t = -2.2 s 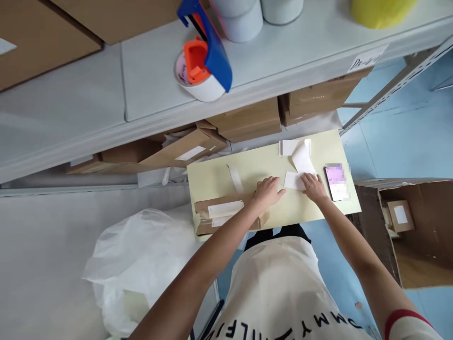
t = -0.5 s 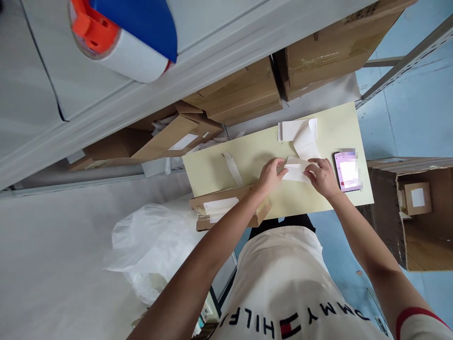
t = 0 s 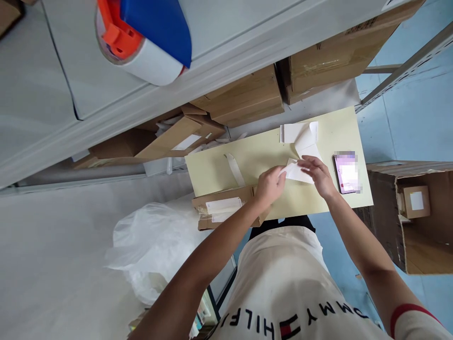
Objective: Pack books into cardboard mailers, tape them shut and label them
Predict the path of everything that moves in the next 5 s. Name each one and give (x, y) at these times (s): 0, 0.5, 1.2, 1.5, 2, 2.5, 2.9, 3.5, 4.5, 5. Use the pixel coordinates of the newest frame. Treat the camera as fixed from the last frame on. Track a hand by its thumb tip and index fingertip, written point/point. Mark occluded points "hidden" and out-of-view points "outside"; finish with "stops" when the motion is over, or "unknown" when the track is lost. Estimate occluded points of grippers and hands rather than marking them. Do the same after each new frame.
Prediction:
white shipping label: (294, 173) (277, 167) (273, 163) (278, 185) (225, 262) (185, 314) (183, 319) (176, 322) (176, 254) (181, 225)
label backing paper: hidden hidden hidden hidden hidden hidden hidden hidden (146, 250) (122, 186)
left hand: (286, 175)/(289, 171) (287, 169)/(289, 167) (273, 152)/(275, 157) (271, 191)/(271, 175) (218, 266)/(221, 248) outside/(182, 306) outside/(188, 315) outside (114, 255)/(124, 255) (119, 189)/(117, 194)
right hand: (305, 166)/(299, 159) (292, 169)/(291, 172) (292, 176)/(299, 152) (288, 186)/(295, 164) (220, 279)/(213, 279) (198, 310)/(185, 303) (200, 318)/(190, 309) outside/(219, 323) (197, 253)/(213, 247) (178, 236)/(197, 231)

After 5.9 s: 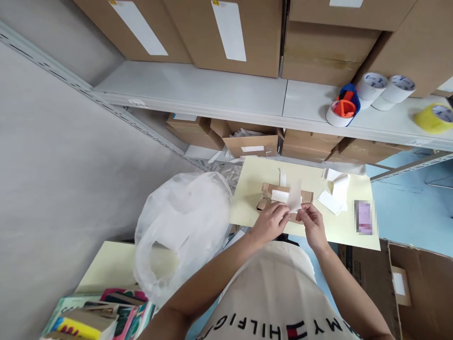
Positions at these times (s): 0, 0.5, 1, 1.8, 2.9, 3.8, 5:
white shipping label: (294, 197) (297, 217) (287, 203) (286, 203) (286, 204) (285, 201) outside
small taped cardboard mailer: (285, 201) (285, 201) (285, 201) (287, 204) (287, 204) (284, 202) outside
left hand: (289, 214)/(291, 216) (282, 215)/(276, 213) (272, 198)/(266, 191) (272, 196)/(267, 190) (276, 223)/(279, 207) (263, 196)/(262, 194) outside
right hand: (299, 208)/(298, 212) (315, 226)/(309, 220) (299, 210)/(296, 206) (296, 204)/(296, 205) (297, 229)/(295, 212) (305, 214)/(311, 205) outside

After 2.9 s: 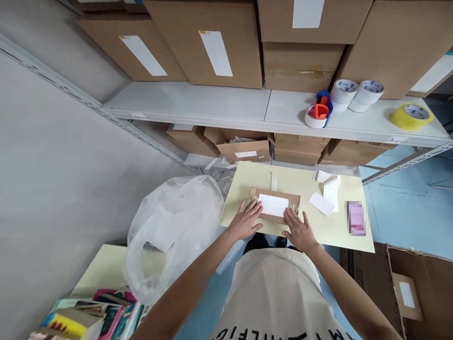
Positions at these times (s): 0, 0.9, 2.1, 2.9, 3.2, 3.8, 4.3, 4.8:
white shipping label: (273, 205) (272, 202) outside hidden hidden hidden hidden hidden
small taped cardboard mailer: (274, 205) (273, 204) outside (409, 291) (409, 291) hidden hidden hidden
blue and orange tape dispenser: (321, 108) (321, 108) (321, 108) (321, 108) (321, 108) (321, 108) (317, 111) (317, 116)
left hand: (262, 224)/(266, 208) (250, 197)/(251, 196) outside (388, 269)/(378, 256) (359, 251)/(347, 238) (296, 207)/(293, 197) (313, 127)/(300, 119) (316, 128)/(309, 121)
right hand: (283, 229)/(282, 213) (290, 213)/(299, 206) outside (441, 292)/(426, 283) (400, 257)/(384, 249) (327, 203)/(323, 198) (328, 120)/(328, 118) (325, 121)/(325, 115)

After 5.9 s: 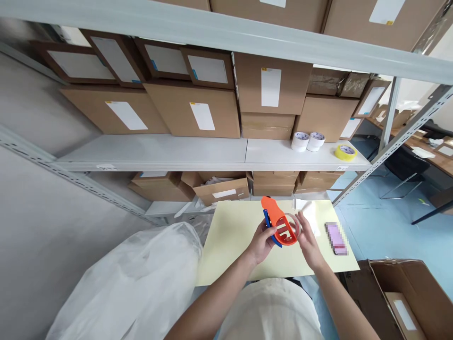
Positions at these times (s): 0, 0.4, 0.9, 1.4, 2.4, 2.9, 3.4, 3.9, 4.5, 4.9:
blue and orange tape dispenser: (277, 223) (276, 228) (279, 233) (280, 216) (283, 187) (281, 149) (297, 175) (311, 193) (286, 232) (285, 239)
white tape roll: (290, 227) (290, 229) (292, 231) (299, 228) (311, 152) (300, 132) stops
left hand: (279, 227)/(279, 218) (277, 238)/(279, 222) (286, 242)/(278, 227) unknown
right hand: (294, 235)/(294, 215) (297, 233)/(294, 220) (297, 232)/(297, 232) (303, 223)/(304, 230) (311, 160)/(315, 154) (298, 139)/(300, 131) (303, 172)/(293, 172) (314, 201)/(311, 189) (292, 236)/(289, 230) (327, 186)/(327, 181)

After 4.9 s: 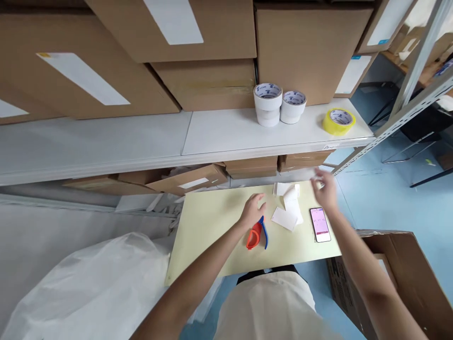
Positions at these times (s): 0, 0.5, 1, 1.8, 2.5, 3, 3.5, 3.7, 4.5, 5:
blue and orange tape dispenser: (257, 233) (257, 233) (257, 233) (257, 233) (257, 233) (257, 233) (257, 233) (257, 233) (257, 235) (240, 252)
yellow tape roll: (339, 121) (326, 127) (243, 225) (192, 310) (196, 333) (184, 337) (195, 331) (204, 303) (202, 284) (184, 307)
left hand: (265, 205)/(266, 198) (298, 159)/(297, 144) (256, 248)/(242, 231) (216, 304)/(212, 275) (215, 315)/(222, 277) (210, 297)/(210, 285) (210, 294)/(208, 281) (208, 283)/(204, 271) (201, 272)/(195, 267) (191, 283)/(189, 269)
right hand: (308, 180)/(309, 171) (328, 137)/(329, 133) (262, 225)/(258, 203) (219, 290)/(211, 289) (212, 287)/(199, 299) (204, 294)/(202, 293) (209, 273)/(207, 248) (231, 257)/(233, 224) (260, 244)/(264, 235) (238, 270)/(242, 251)

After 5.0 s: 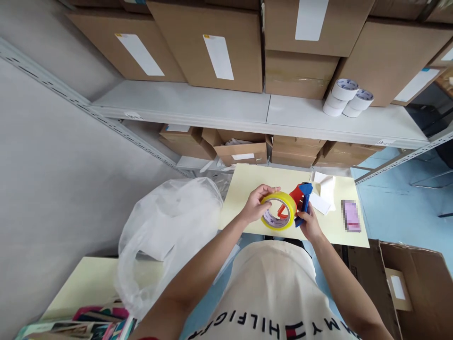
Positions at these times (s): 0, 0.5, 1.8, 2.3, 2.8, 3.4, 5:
blue and orange tape dispenser: (297, 202) (302, 206) (305, 216) (303, 202) (288, 205) (287, 204) (301, 205)
yellow tape roll: (278, 211) (284, 211) (293, 224) (289, 216) (277, 219) (274, 215) (291, 221)
left hand: (273, 204)/(272, 195) (282, 203)/(285, 193) (291, 219)/(289, 206) (292, 222)/(290, 218) (284, 224)/(289, 221) (273, 224)/(289, 211) (292, 215)/(287, 201)
right hand: (297, 212)/(299, 201) (304, 216)/(299, 202) (303, 231)/(298, 210) (301, 223)/(312, 216) (293, 217)/(303, 211) (305, 208)/(311, 208) (314, 217)/(298, 211)

